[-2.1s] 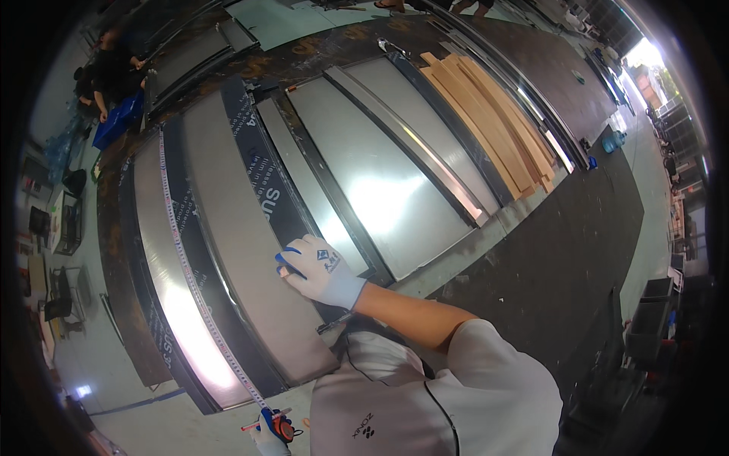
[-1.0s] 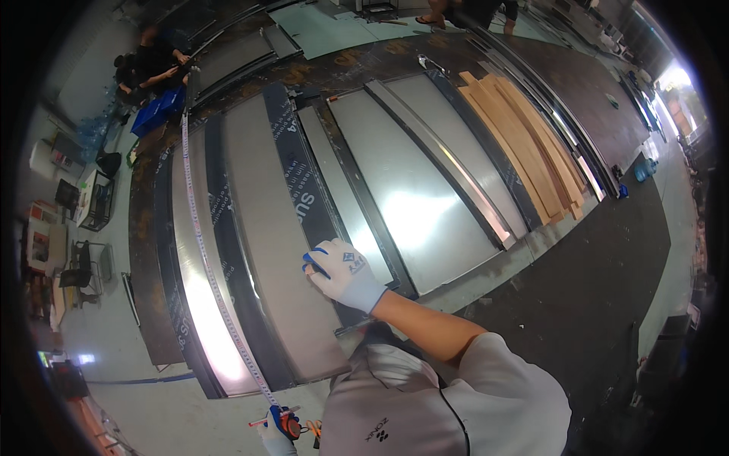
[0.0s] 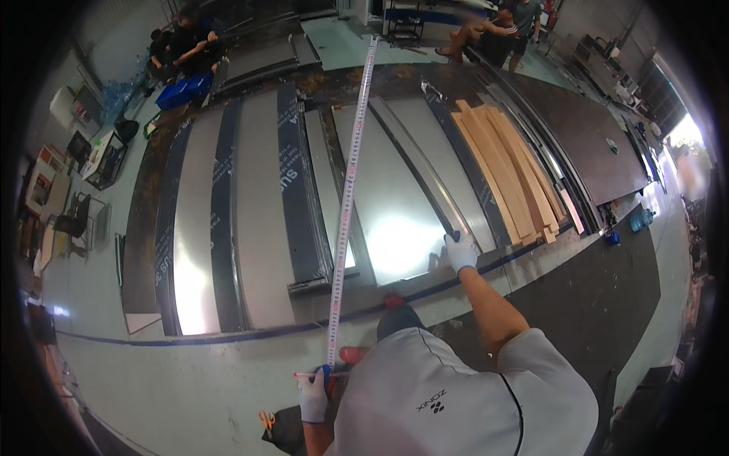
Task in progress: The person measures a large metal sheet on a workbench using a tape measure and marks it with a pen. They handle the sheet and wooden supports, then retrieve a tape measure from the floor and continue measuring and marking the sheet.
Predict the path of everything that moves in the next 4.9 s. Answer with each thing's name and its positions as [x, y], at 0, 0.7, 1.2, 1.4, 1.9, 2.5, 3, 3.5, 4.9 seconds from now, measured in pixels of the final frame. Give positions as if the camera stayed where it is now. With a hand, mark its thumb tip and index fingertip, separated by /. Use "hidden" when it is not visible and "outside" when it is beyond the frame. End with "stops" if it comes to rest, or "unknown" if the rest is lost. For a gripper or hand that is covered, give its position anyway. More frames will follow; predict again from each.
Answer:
orange and blue tape measure: [328, 382] [377, 342] [392, 323] [411, 309] [445, 289] [449, 291] [447, 299] [446, 312] [450, 309]
red pen: [308, 375] [354, 337] [370, 322] [389, 303] [424, 285] [426, 289] [426, 300] [427, 316] [430, 311]
long narrow steel strip: [424, 165] [421, 161] [452, 165] [451, 163] [454, 166] stops
left hand: [321, 371]/[324, 371] [375, 336]/[371, 334] [397, 325]/[388, 316] [402, 295]/[407, 300] [445, 281]/[440, 285] [443, 285]/[439, 288] [437, 293]/[441, 296] [438, 307]/[440, 310] [443, 301]/[441, 310]
right hand: [446, 238]/[457, 234] [452, 239]/[460, 227] [474, 253]/[485, 237] [473, 249]/[487, 234] [474, 248]/[487, 229] [478, 248]/[485, 227] [438, 239]/[438, 244] [424, 220]/[425, 226] [426, 217]/[427, 221]

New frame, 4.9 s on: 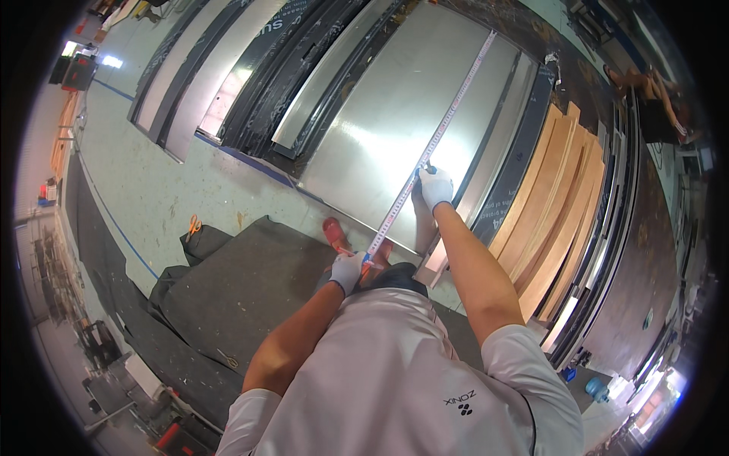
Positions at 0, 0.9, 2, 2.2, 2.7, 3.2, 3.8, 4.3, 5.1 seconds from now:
orange and blue tape measure: [364, 269] [366, 268] [357, 266] [353, 265] [351, 259] [355, 262] [350, 261] [300, 234] [298, 216]
red pen: [346, 253] [347, 252] hidden hidden hidden hidden hidden [278, 221] [281, 208]
left hand: [365, 257]/[359, 262] [364, 256]/[359, 262] [355, 253]/[354, 260] [352, 248]/[354, 252] [353, 243]/[356, 251] [355, 246]/[359, 249] [349, 245]/[350, 251] [301, 223]/[298, 227] [300, 216]/[297, 221]
right hand: [417, 168]/[419, 173] [417, 169]/[421, 169] [415, 171]/[415, 178] [415, 168]/[415, 177] [411, 168]/[411, 175] [413, 168]/[413, 175] [413, 174]/[414, 178] [413, 182]/[414, 181] [425, 181]/[425, 180]

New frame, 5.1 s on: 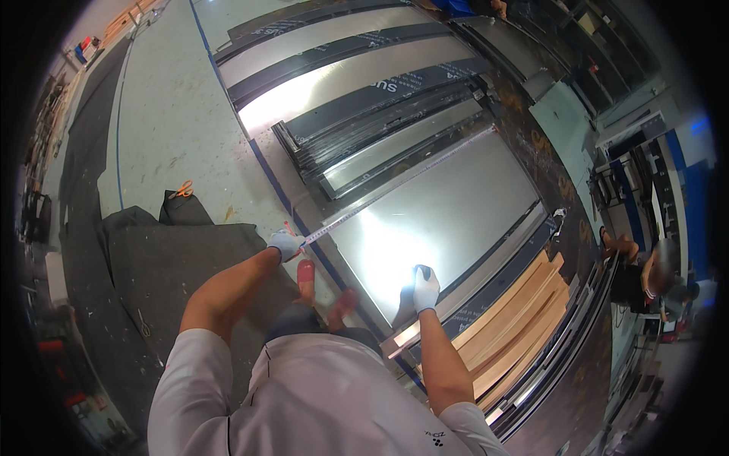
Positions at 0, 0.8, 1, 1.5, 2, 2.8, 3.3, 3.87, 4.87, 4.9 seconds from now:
orange and blue tape measure: [298, 245] [300, 246] [300, 246] [300, 247] [300, 246] [300, 245] [299, 244] [298, 263] [299, 298] [299, 299]
red pen: [288, 230] [291, 231] [291, 230] [292, 231] [291, 230] [291, 229] [291, 228] [287, 248] [285, 283] [284, 283]
long narrow steel strip: [478, 279] [478, 279] [478, 279] [478, 279] [478, 279] [478, 279] [478, 279] [478, 279] [493, 272] [492, 273]
left hand: [300, 246]/[295, 249] [303, 247]/[298, 249] [303, 248]/[297, 248] [301, 249]/[298, 249] [302, 248]/[297, 248] [303, 244]/[297, 247] [303, 245]/[298, 247] [301, 255]/[301, 263] [300, 280]/[302, 289] [301, 280]/[303, 288]
right hand: [420, 271]/[420, 271] [419, 270]/[420, 269] [419, 270]/[420, 269] [419, 270]/[420, 269] [419, 270]/[420, 269] [419, 270]/[420, 268] [419, 269]/[420, 268] [420, 280]/[419, 280] [404, 324]/[431, 319] [399, 325]/[427, 318]

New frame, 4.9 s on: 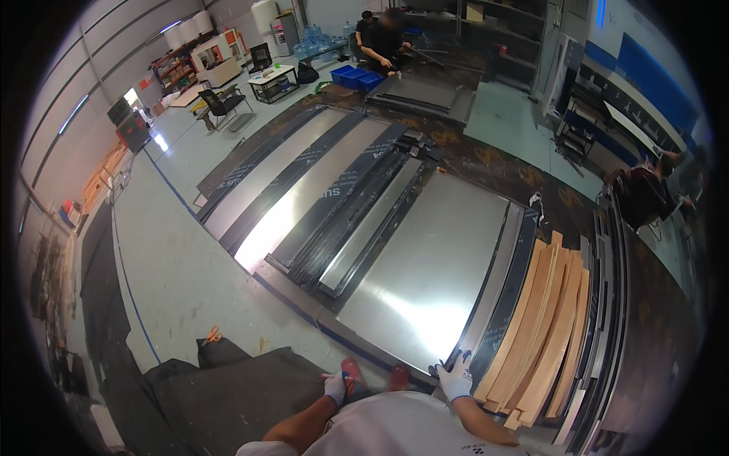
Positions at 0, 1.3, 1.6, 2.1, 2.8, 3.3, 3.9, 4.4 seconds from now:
orange and blue tape measure: [347, 385] [327, 371] [309, 367] [300, 365] [300, 366] [301, 366] stops
red pen: [329, 377] [311, 360] [298, 356] [289, 355] [291, 358] stops
long narrow steel strip: [493, 285] [488, 284] [478, 283] [468, 281] [457, 274] stops
long narrow steel strip: hidden hidden hidden [479, 294] [479, 294] [478, 293] [469, 282] [470, 279]
left hand: [342, 369]/[348, 375] [329, 366]/[329, 369] [314, 355]/[316, 359] [307, 362]/[305, 362] [310, 366]/[304, 363] [312, 368]/[307, 362] [305, 368]/[299, 367] [305, 355]/[304, 358]
right hand: [440, 368]/[463, 351] [441, 360]/[459, 346] [426, 357]/[446, 344] [424, 348]/[437, 344] [472, 366]/[478, 369] [453, 362]/[457, 361] [441, 342]/[448, 339] [429, 322]/[436, 321]

